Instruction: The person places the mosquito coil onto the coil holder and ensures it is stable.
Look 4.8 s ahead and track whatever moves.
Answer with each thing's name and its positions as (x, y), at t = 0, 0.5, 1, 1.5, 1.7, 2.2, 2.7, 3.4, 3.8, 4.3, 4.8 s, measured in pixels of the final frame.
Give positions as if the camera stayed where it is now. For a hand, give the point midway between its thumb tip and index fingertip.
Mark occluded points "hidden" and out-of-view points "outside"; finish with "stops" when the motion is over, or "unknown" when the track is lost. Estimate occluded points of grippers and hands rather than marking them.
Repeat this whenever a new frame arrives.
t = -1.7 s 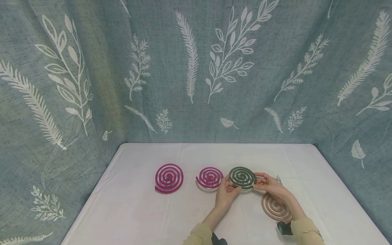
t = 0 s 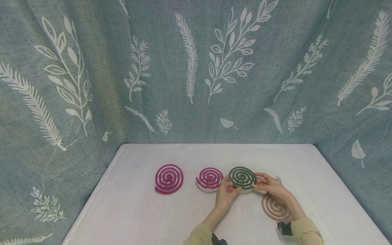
right hand: (244, 177) (244, 176) (244, 176) (244, 176) (245, 175) (245, 176) (245, 176) (246, 174) (247, 174) (250, 177) (262, 186)

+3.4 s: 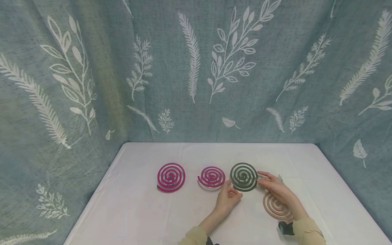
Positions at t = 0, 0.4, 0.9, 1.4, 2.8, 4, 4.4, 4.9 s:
left hand: (227, 185) (230, 189) (234, 193) (243, 200) (257, 208) (259, 206) (257, 203) (256, 199)
right hand: (248, 173) (249, 173) (251, 176) (264, 185) (280, 197) (281, 202) (280, 202) (278, 201)

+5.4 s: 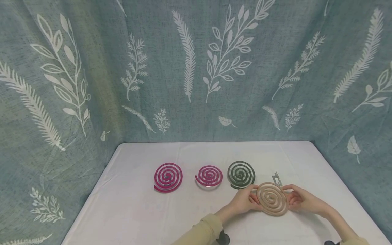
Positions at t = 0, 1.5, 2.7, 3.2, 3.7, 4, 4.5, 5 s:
tan mosquito coil: (272, 199) (275, 176) (278, 166) (276, 170) (276, 173) stops
left hand: (250, 195) (251, 175) (254, 169) (254, 173) (254, 177) (256, 177) (258, 175) (258, 174)
right hand: (274, 195) (282, 173) (284, 168) (281, 173) stops

